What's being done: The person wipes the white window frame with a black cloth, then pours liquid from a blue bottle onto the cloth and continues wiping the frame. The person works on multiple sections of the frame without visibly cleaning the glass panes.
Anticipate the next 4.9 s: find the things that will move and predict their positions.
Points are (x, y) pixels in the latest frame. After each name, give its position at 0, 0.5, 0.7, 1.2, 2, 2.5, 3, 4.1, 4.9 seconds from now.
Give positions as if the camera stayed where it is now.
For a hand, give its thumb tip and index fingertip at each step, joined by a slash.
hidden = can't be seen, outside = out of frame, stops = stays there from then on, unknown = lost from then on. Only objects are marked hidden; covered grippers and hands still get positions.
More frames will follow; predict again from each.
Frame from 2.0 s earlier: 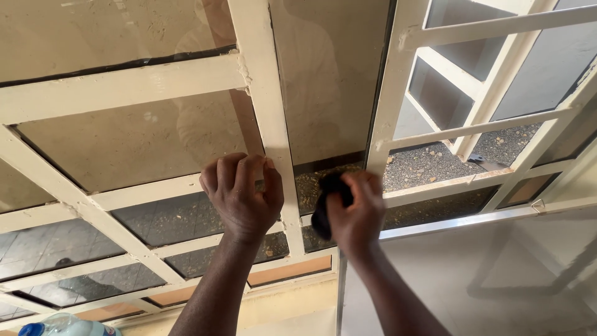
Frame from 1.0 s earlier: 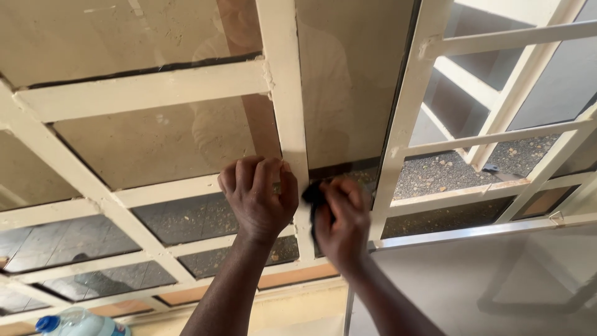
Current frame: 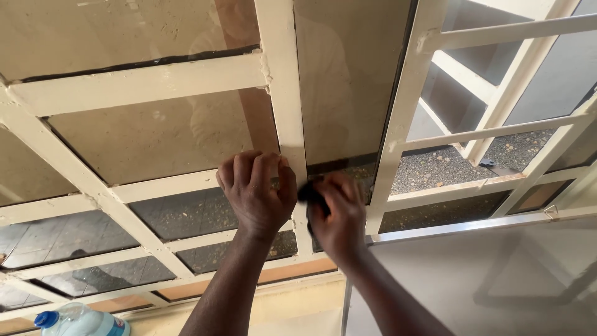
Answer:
black cloth: (312, 202) (332, 187) (341, 205) (336, 215) (383, 188) (386, 189) (387, 183) (391, 206) (388, 187)
left hand: (279, 160)/(279, 162) (277, 163)/(276, 164) (277, 162)/(278, 164) (276, 164)/(277, 165) (274, 164)/(275, 169) (275, 164)/(274, 168) (277, 166)/(276, 170) (308, 152)/(300, 153) (301, 156)/(298, 163)
right hand: (312, 198)/(310, 188) (335, 189)/(336, 171) (346, 206)/(355, 188) (337, 216)/(341, 202) (386, 187)/(395, 172) (385, 186)/(394, 172) (387, 182)/(392, 169) (388, 209)/(392, 197) (389, 187)/(394, 174)

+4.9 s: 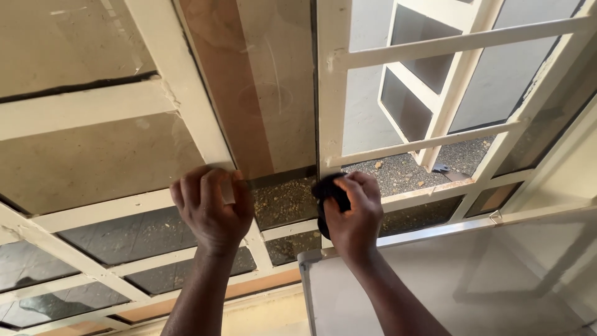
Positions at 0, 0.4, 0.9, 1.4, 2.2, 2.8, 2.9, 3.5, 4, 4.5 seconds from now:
black cloth: (329, 196) (330, 171) (323, 166) (318, 161) (401, 157) (406, 159) (427, 151) (413, 155) (436, 160) (506, 145)
left hand: (233, 169)/(229, 176) (232, 167)/(226, 174) (236, 167)/(230, 177) (232, 167)/(232, 179) (345, 169)/(347, 157) (358, 173)/(367, 152) (358, 174)/(366, 152) (362, 174)/(368, 153) (377, 168)/(376, 155) (422, 134)/(399, 165)
right hand: (331, 196)/(333, 183) (332, 177)/(329, 160) (330, 161)/(327, 146) (328, 167)/(321, 156) (404, 159)/(402, 152) (405, 155)/(402, 146) (425, 152)/(423, 139) (414, 155)/(412, 140) (433, 160)/(430, 137) (486, 159)/(487, 127)

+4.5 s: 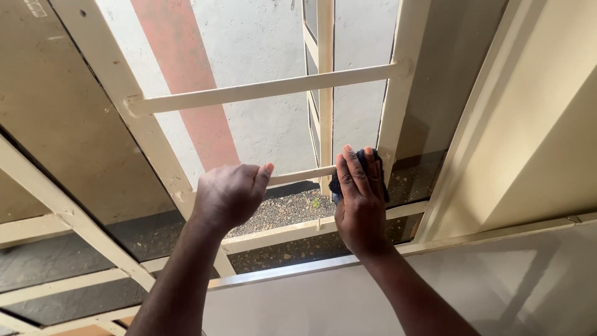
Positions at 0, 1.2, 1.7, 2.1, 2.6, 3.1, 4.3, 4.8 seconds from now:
black cloth: (358, 175) (344, 180) (323, 197) (353, 208) (348, 199) (348, 201) (353, 196) (354, 200)
left hand: (268, 165)/(258, 193) (273, 165)/(256, 197) (270, 167)/(253, 200) (268, 166)/(252, 200) (299, 200)/(296, 199) (310, 175)/(312, 179) (311, 186)/(302, 185) (312, 194)/(309, 207)
right hand: (344, 189)/(336, 158) (343, 182)/(346, 173) (328, 192)/(330, 180) (356, 196)/(343, 162) (350, 185)/(344, 156) (352, 188)/(345, 160) stops

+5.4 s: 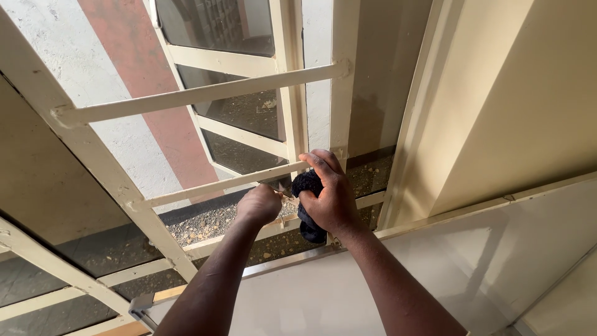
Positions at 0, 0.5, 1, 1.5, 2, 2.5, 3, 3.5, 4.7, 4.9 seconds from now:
white-framed hinged window sash: (233, 101) (233, 101) (233, 101) (233, 101) (233, 101) (233, 101) (233, 101) (233, 101) (228, 131) (234, 133)
left hand: (279, 199)/(276, 208) (285, 201)/(278, 211) (275, 202)/(275, 210) (206, 179)/(225, 192) (206, 191)/(227, 196) (190, 188)/(215, 197) (210, 204)/(216, 213) (240, 178)/(232, 175) (270, 182)/(239, 167) (269, 179)/(242, 168)
right hand: (309, 190)/(299, 156) (308, 190)/(299, 156) (309, 191)/(300, 159) (308, 191)/(299, 160) (306, 189)/(299, 156) (308, 188)/(304, 156) (309, 187)/(302, 159) (309, 185)/(305, 159) (319, 190)/(318, 165) (319, 190)/(319, 170)

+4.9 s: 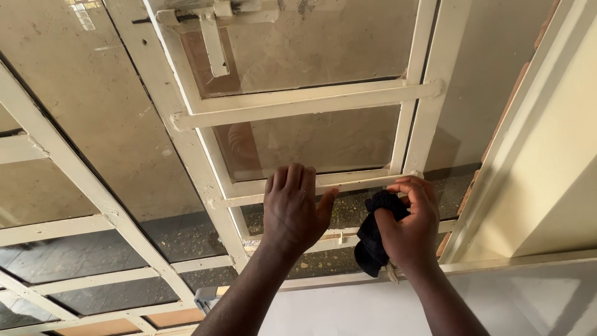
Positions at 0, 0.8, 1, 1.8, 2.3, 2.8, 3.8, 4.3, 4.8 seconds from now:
black cloth: (378, 230) (354, 170) (336, 171) (368, 177) (350, 177) (370, 198) (429, 212) (433, 220) (432, 215)
left hand: (336, 190)/(311, 175) (316, 165)/(305, 175) (314, 165)/(304, 175) (303, 168)/(297, 173) (298, 169)/(297, 171) (295, 168)/(295, 169) (405, 183)/(386, 190) (405, 180)/(382, 185) (410, 177)/(387, 184)
right hand: (385, 208)/(389, 188) (352, 178)/(351, 162) (345, 180)/(338, 168) (374, 180)/(368, 170) (356, 178)/(349, 171) (377, 177)/(376, 166) (435, 191)/(438, 185) (435, 200)/(438, 194) (432, 211)/(434, 205)

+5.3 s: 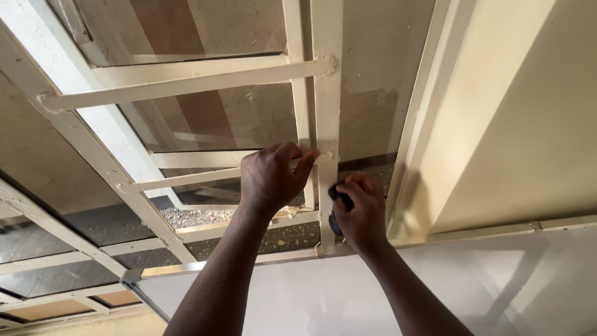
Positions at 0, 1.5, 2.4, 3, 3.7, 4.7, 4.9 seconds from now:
black cloth: (340, 203) (362, 211) (360, 225) (292, 276) outside outside outside
left hand: (314, 157)/(294, 161) (314, 155)/(295, 161) (307, 156)/(298, 161) (321, 284)/(287, 249) outside outside outside
right hand: (341, 197)/(340, 190) (364, 208)/(364, 202) (364, 199)/(372, 191) (294, 249)/(300, 236) outside outside outside

